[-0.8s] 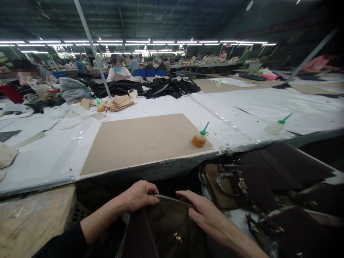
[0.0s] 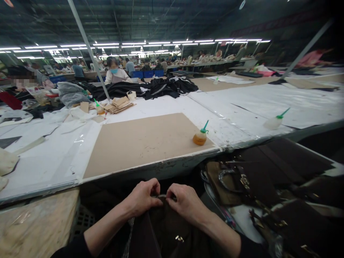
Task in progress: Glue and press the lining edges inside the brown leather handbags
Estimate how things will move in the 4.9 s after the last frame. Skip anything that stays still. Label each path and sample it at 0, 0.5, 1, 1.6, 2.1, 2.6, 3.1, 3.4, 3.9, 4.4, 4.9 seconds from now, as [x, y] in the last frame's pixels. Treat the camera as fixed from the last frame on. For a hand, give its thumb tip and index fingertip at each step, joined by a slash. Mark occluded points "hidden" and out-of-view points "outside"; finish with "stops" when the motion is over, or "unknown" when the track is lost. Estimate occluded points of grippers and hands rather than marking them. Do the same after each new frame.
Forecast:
left hand: [160, 204]/[158, 195] [160, 200]/[164, 201] [163, 199]/[164, 200] [163, 203]/[165, 202] [161, 200]/[164, 204] [154, 202]/[157, 200] [145, 203]/[149, 193] [147, 203]/[147, 198] [148, 201]/[150, 200] stops
right hand: [171, 199]/[169, 200] [172, 202]/[168, 203] [173, 199]/[172, 202] [171, 207]/[167, 211] [170, 202]/[176, 214] [174, 204]/[165, 205] [160, 200]/[158, 201] [160, 201]/[158, 196] [160, 200]/[157, 200] stops

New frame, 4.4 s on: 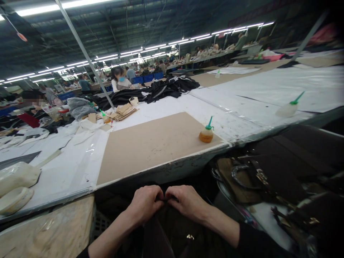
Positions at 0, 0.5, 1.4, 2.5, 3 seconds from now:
brown leather handbag: [175, 232] [175, 233] [168, 220] [178, 227] [178, 226]
left hand: [160, 203]/[162, 201] [160, 203]/[162, 202] [160, 202]/[164, 200] [164, 197]/[166, 187] [163, 194]/[164, 198]
right hand: [171, 201]/[167, 201] [170, 200]/[167, 201] [171, 200]/[168, 200] [175, 196]/[173, 197] [172, 194]/[172, 195]

